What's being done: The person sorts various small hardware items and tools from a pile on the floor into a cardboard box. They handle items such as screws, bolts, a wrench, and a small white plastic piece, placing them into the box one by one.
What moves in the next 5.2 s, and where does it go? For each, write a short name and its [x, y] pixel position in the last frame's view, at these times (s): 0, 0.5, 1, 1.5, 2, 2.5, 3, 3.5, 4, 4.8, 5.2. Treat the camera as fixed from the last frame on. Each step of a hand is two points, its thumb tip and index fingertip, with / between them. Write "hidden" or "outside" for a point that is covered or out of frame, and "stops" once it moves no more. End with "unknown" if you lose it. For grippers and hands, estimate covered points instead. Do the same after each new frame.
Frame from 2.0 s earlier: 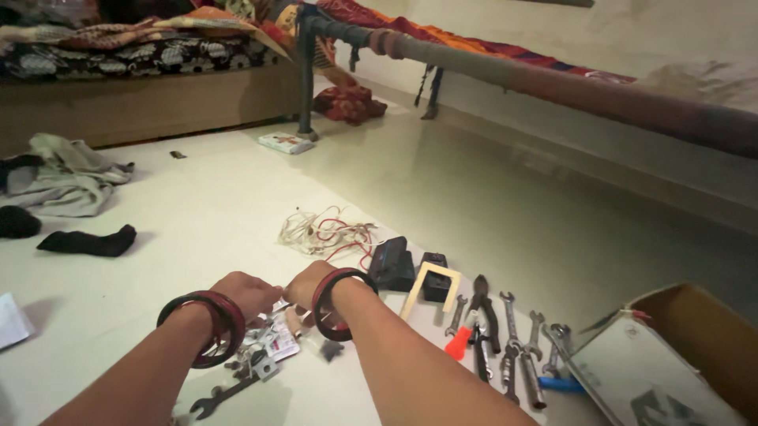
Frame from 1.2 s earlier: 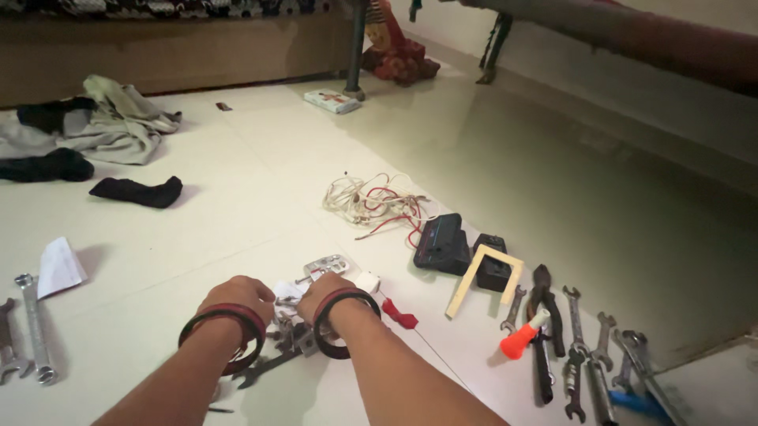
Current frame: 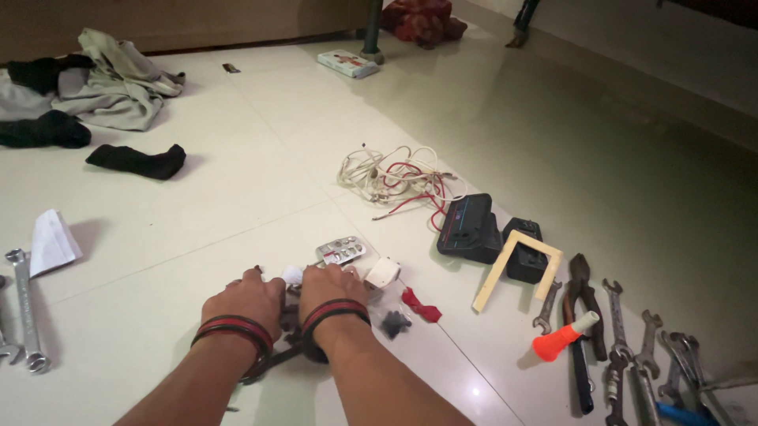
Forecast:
handful of screws and bolts: hidden [272, 294] hidden hidden hidden hidden hidden hidden [268, 297] [264, 274] [270, 272]
left hand: [269, 317]/[276, 292] [278, 299]/[272, 288] [212, 275]/[232, 289] [229, 321]/[227, 313] [228, 298]/[228, 310] [225, 307]/[220, 322] [226, 308]/[222, 321] [228, 304]/[225, 313] [254, 279]/[252, 282] [268, 292]/[255, 290] [275, 277]/[273, 295]
right hand: [313, 295]/[314, 284] [307, 279]/[312, 278] [336, 252]/[332, 264] [313, 309]/[338, 292] [297, 318]/[318, 307] [292, 321]/[314, 311] [288, 321]/[311, 312] [283, 324]/[305, 317] [278, 305]/[298, 307] [296, 288]/[315, 294] [306, 268]/[307, 271]

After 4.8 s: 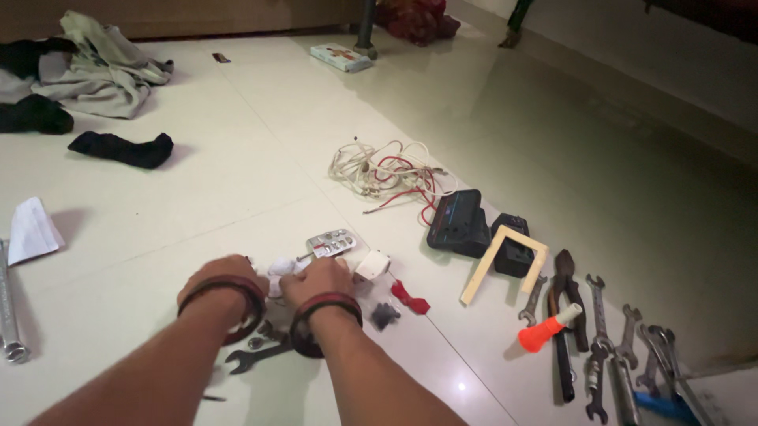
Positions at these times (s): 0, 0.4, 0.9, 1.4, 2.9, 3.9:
handful of screws and bolts: [252, 264] [259, 262] [269, 258] [260, 259] [264, 278] [267, 282]
left hand: [257, 281]/[244, 279] [264, 267]/[262, 285] [282, 277]/[272, 281] [261, 265]/[278, 265] [258, 250]/[275, 260] [266, 250]/[278, 266]
right hand: [285, 277]/[304, 284] [296, 257]/[296, 261] [299, 265]/[302, 258] [296, 265]/[302, 256] [278, 262]/[289, 251] [265, 272]/[280, 268]

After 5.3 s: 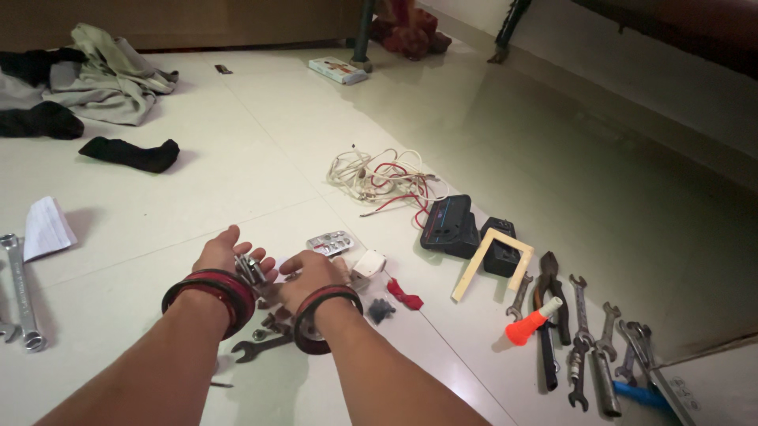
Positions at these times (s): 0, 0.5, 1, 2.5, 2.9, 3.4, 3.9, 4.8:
handful of screws and bolts: [250, 270] [271, 255] hidden hidden hidden [96, 284] outside outside
left hand: [230, 229]/[250, 244] [245, 207]/[268, 225] [381, 191]/[379, 214] [264, 210]/[271, 206] [215, 251]/[213, 241] [54, 248]/[72, 248] outside outside
right hand: [259, 294]/[280, 276] [290, 254]/[283, 259] [367, 246]/[364, 244] [256, 221]/[264, 219] [206, 218]/[190, 227] [52, 298]/[54, 263] outside outside

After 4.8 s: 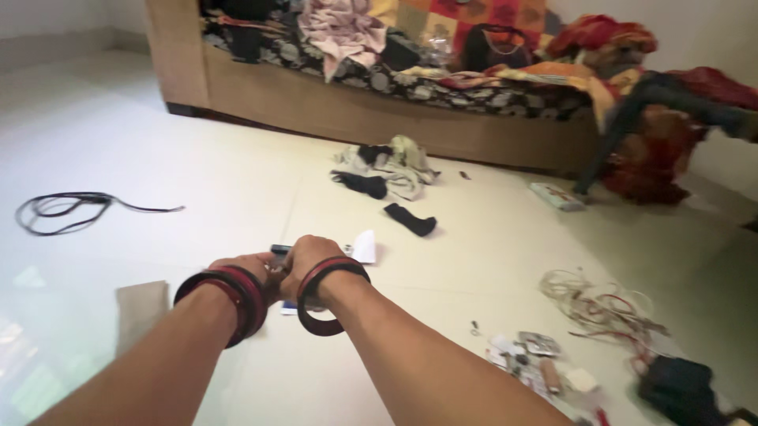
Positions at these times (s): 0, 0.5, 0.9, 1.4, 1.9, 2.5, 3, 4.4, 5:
handful of screws and bolts: [276, 271] [230, 265] [221, 269] [247, 268] [244, 276] [241, 286] hidden [276, 286] [280, 294]
left hand: [284, 283]/[278, 269] [231, 269]/[237, 251] [224, 272]/[221, 251] [240, 272]/[237, 259] [248, 262]/[247, 263] [237, 262]/[233, 262] [254, 269]/[249, 267] [273, 283]/[279, 286] [290, 284]/[291, 301]
right hand: [282, 292]/[290, 278] [239, 272]/[237, 262] [228, 276]/[226, 264] [246, 271]/[243, 264] [251, 269]/[248, 266] [242, 263]/[241, 266] [256, 278]/[257, 268] [284, 270]/[283, 267] [285, 277]/[281, 274]

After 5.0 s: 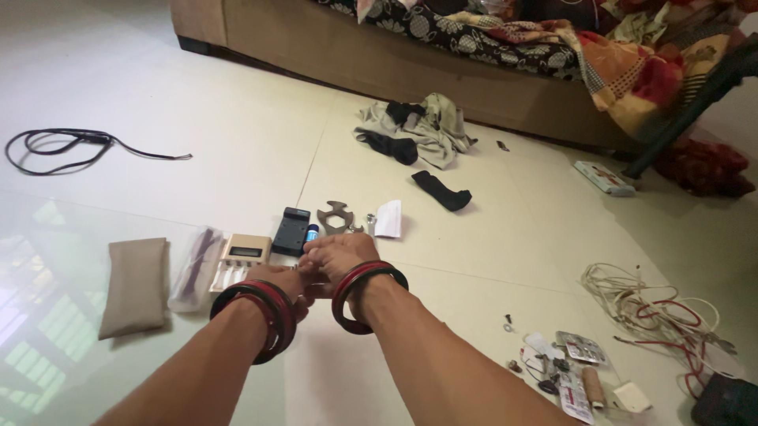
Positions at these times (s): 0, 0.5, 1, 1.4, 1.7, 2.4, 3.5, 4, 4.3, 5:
handful of screws and bolts: [302, 270] [277, 260] [242, 246] [204, 231] [218, 227] [137, 243] hidden [203, 360] [203, 360] hidden
beige battery charger with display: [240, 262] [240, 262] [240, 262] [240, 262] [240, 262] [240, 262] [240, 262] [235, 259] [226, 260] [159, 274]
clear plastic case: [195, 267] [195, 267] [195, 267] [195, 267] [195, 267] [195, 267] [195, 267] [195, 267] [172, 256] [101, 269]
tan pouch: [135, 286] [135, 286] [135, 286] [135, 286] [135, 286] [135, 286] [135, 286] [135, 286] [99, 271] [37, 290]
left hand: [313, 260]/[313, 279] [284, 258]/[299, 265] [241, 231]/[253, 234] [218, 237]/[223, 219] [222, 231]/[231, 219] [154, 258]/[162, 254] [210, 318]/[200, 302] [182, 318]/[182, 282] [180, 332]/[189, 289] [122, 338]/[113, 309]
right hand: [310, 254]/[305, 250] [302, 256]/[296, 250] [243, 254]/[235, 238] [210, 291]/[219, 229] [233, 273]/[233, 224] [170, 248]/[156, 239] [203, 293]/[207, 283] [226, 303]/[232, 283] [222, 319]/[219, 292] [172, 347]/[154, 297]

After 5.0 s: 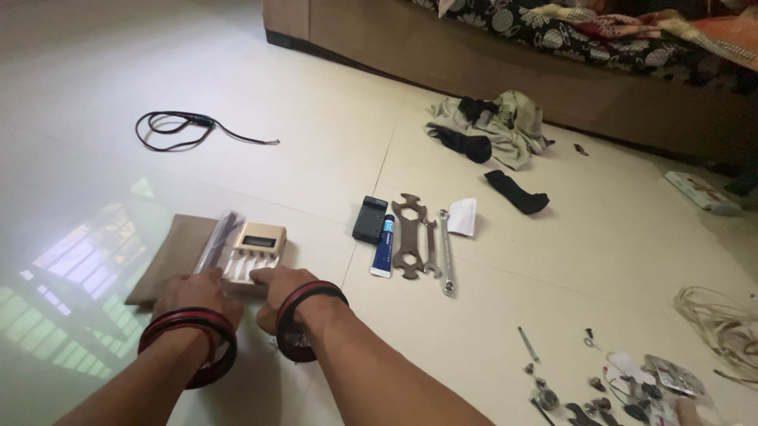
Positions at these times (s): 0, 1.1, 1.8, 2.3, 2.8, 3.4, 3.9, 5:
beige battery charger with display: [255, 254] [240, 270] stops
clear plastic case: [220, 245] [246, 237] stops
small black battery charger: [370, 220] [370, 220] [390, 214] [385, 211] [381, 206] stops
blue tube: [384, 246] [384, 246] [403, 236] [391, 229] [388, 223] stops
small open-end wrench: [431, 248] [431, 248] [431, 248] [431, 248] [431, 248] [431, 248] [426, 229] [415, 244]
long silver ring wrench: [447, 252] [447, 252] [447, 252] [447, 252] [447, 252] [447, 224] [440, 222] [424, 248]
left hand: [230, 306]/[222, 281] [373, 302]/[356, 255] [394, 287]/[407, 251] [389, 274]/[404, 250] [382, 285]/[398, 244] [384, 277]/[395, 237] [385, 308]/[404, 238] [384, 300]/[389, 243]
right hand: [273, 320]/[257, 274] [390, 305]/[423, 243] [402, 269]/[414, 238] [411, 270]/[410, 262] [420, 258]/[449, 243] [406, 257]/[448, 254] [406, 261]/[424, 257] [411, 252]/[422, 261]

